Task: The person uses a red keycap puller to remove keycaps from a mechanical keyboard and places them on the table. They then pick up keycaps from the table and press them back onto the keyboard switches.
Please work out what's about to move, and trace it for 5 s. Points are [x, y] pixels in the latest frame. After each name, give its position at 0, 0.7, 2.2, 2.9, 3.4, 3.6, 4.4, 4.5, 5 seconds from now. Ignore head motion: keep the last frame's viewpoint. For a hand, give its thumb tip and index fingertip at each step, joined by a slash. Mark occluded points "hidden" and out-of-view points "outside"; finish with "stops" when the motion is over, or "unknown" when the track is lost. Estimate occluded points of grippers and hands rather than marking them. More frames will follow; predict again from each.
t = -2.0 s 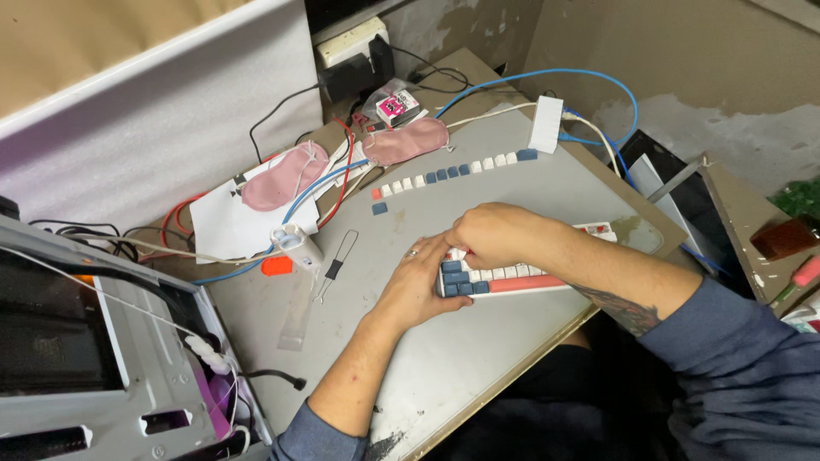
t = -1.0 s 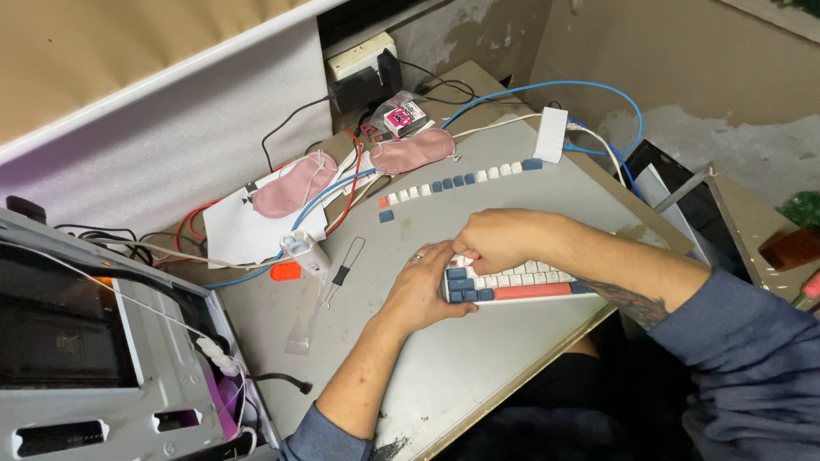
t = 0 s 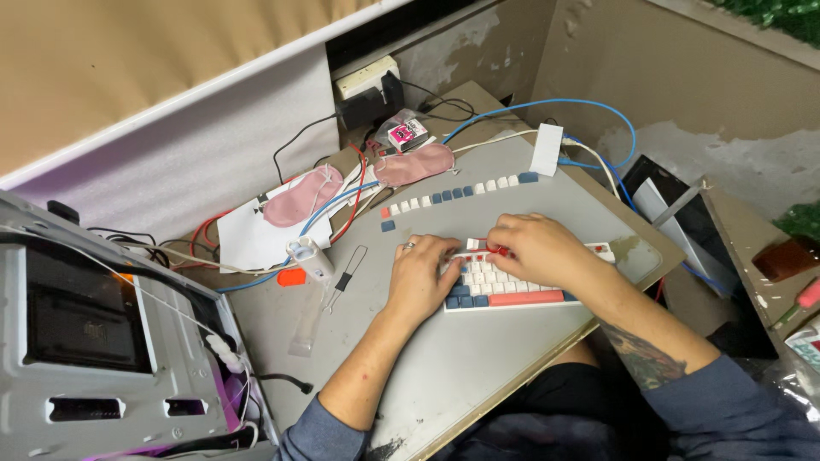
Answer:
red keycap puller: [497, 250] [461, 231] [417, 217] [410, 211] [484, 223] [511, 242] [506, 280] [503, 282] [512, 273]
white keycap: [473, 243] [444, 228] [396, 224] stops
left hand: [460, 263]/[459, 247] [437, 240]/[439, 223] [397, 232]/[391, 219] [395, 233]/[387, 221] [448, 239]/[447, 234] [480, 266]/[486, 248] [488, 289]/[488, 284] [489, 292]/[487, 284] [464, 325]/[460, 246]
right hand: [489, 262]/[497, 252] [460, 240]/[462, 233] [417, 225]/[424, 221] [409, 218]/[419, 215] [477, 232]/[487, 236] [511, 245]/[513, 254] [512, 294]/[510, 285] [513, 296]/[514, 287] [512, 284]/[520, 282]

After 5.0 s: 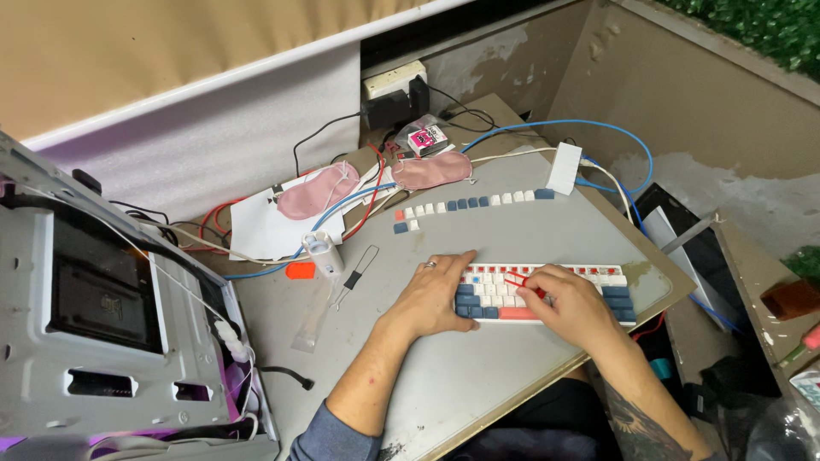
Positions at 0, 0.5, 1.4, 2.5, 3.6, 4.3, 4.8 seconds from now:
red keycap puller: [523, 283] [532, 289] [510, 285] [514, 280] [500, 286] stops
left hand: [472, 332]/[472, 252] [490, 335]/[486, 264] [493, 338]/[495, 275] [492, 336]/[496, 274] [491, 338]/[491, 268] [492, 338]/[481, 255] [491, 338]/[480, 254]
right hand: [523, 294]/[530, 293] [523, 293]/[530, 287] [509, 291]/[508, 282] [513, 288]/[520, 283] stops

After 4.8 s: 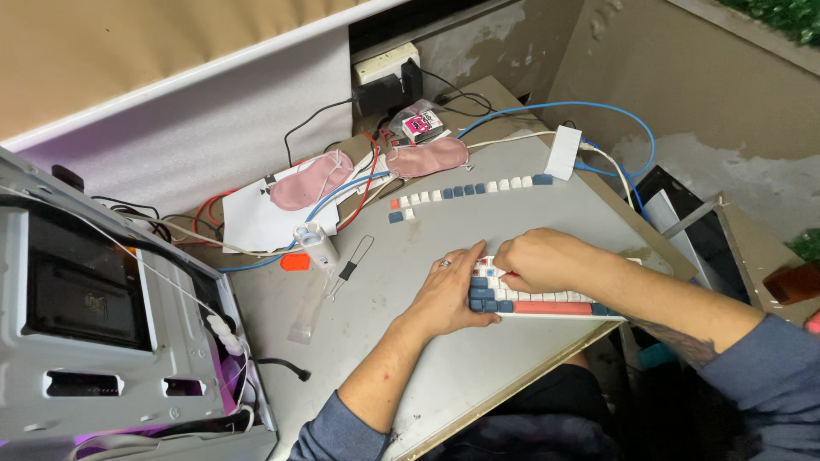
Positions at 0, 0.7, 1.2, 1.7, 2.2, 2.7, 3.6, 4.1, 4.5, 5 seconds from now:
red keycap puller: [507, 273] [514, 272] [509, 271] [511, 271] [514, 270] hidden hidden [505, 268] [514, 252] [488, 248]
white keycap: [500, 273] [500, 273] [500, 273] [500, 273] [500, 273] [500, 273] [498, 272] [498, 269] [499, 248] [471, 243]
left hand: [492, 327]/[481, 242] [493, 327]/[479, 240] [493, 325]/[479, 239] [492, 325]/[480, 241] [493, 325]/[481, 240] [494, 325]/[481, 241] [492, 325]/[482, 245] [491, 326]/[481, 246] [491, 329]/[481, 245] [450, 262]/[445, 246]
right hand: [511, 280]/[519, 275] [511, 282]/[523, 275] [507, 279]/[508, 273] [509, 279]/[515, 274] [511, 278]/[523, 272] [512, 279]/[508, 269] [507, 279]/[511, 274] [511, 276]/[519, 271] [508, 259]/[512, 255] [479, 254]/[487, 249]

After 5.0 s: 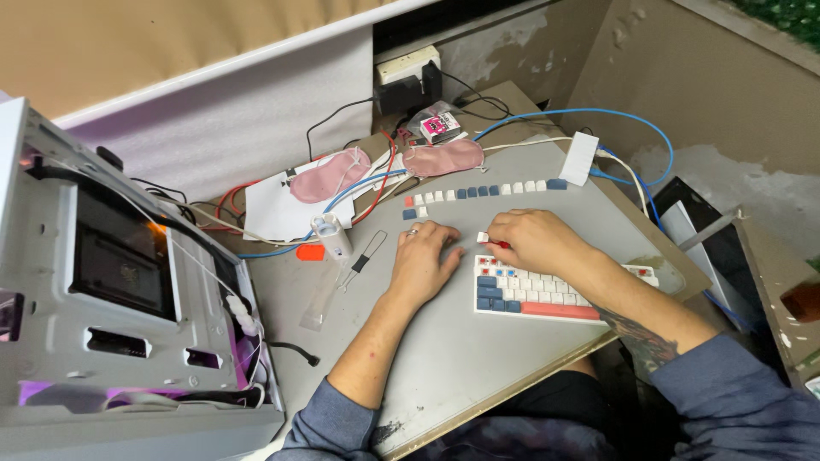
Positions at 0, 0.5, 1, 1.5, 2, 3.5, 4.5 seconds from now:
red keycap puller: [498, 243] [458, 220] [442, 204] [441, 204] [447, 204] [453, 209] [554, 263]
white keycap: [482, 237] [448, 215] [433, 204] stops
left hand: [460, 255]/[456, 240] [424, 230]/[417, 209] [426, 220]/[428, 199] [425, 217]/[434, 202] [426, 215]/[433, 200] [433, 214]/[429, 200] [527, 311]/[523, 249]
right hand: [489, 249]/[498, 244] [453, 224]/[459, 219] [438, 212]/[445, 205] [439, 212]/[446, 205] [439, 211]/[452, 206] [453, 217]/[462, 212] [544, 272]/[558, 267]

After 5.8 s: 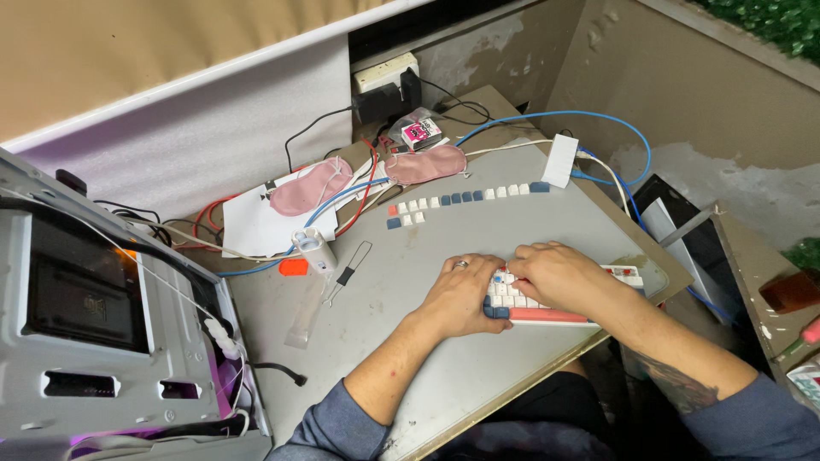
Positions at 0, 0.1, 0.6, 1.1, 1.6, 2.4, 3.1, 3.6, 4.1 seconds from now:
red keycap puller: [519, 280] [518, 281] [516, 280] [519, 273] [521, 273] [509, 250] [437, 213] stops
white keycap: [509, 279] [509, 279] [507, 280] [506, 277] [507, 277] [488, 255] [426, 213] stops
left hand: [503, 331]/[503, 264] [504, 332]/[502, 265] [502, 332]/[502, 266] [502, 330]/[500, 263] [502, 332]/[500, 263] [489, 296]/[472, 237] [415, 255]/[419, 220] [420, 247]/[425, 213] [420, 247]/[424, 212]
right hand: [516, 289]/[520, 280] [516, 289]/[519, 280] [515, 285]/[520, 281] [516, 288]/[523, 277] [517, 288]/[535, 274] [501, 264]/[514, 255] [438, 220]/[438, 209] stops

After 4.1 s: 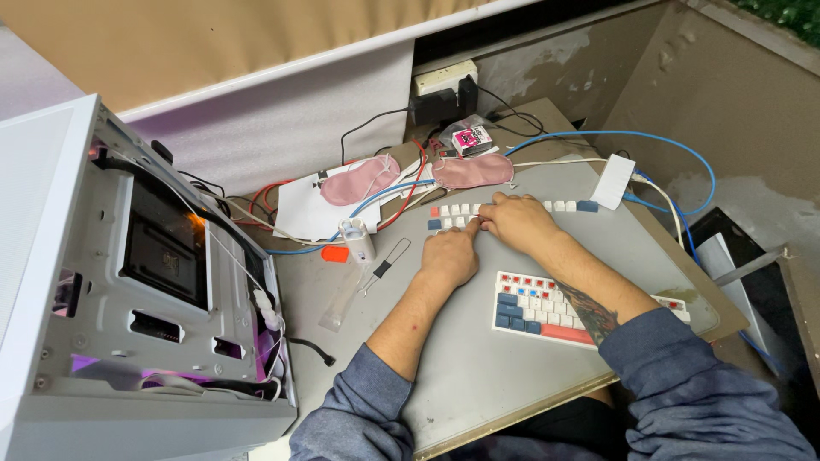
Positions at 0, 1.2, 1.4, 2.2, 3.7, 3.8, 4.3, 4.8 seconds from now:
red keycap puller: [483, 220] [484, 220] [485, 220] [491, 222] [530, 241] [544, 246] [598, 290] [594, 301]
left hand: [466, 252]/[473, 218] [466, 224]/[467, 207] [471, 225]/[471, 218] [472, 225]/[472, 213] [494, 263]/[495, 259] [496, 265]/[496, 263] [522, 313]/[520, 258] [516, 337]/[532, 257]
right hand: [484, 227]/[484, 218] [490, 231]/[495, 221] [492, 230]/[497, 220] [496, 234]/[503, 225] [526, 251]/[534, 253] [539, 257]/[545, 256] [588, 295]/[603, 300] [584, 308]/[604, 312]

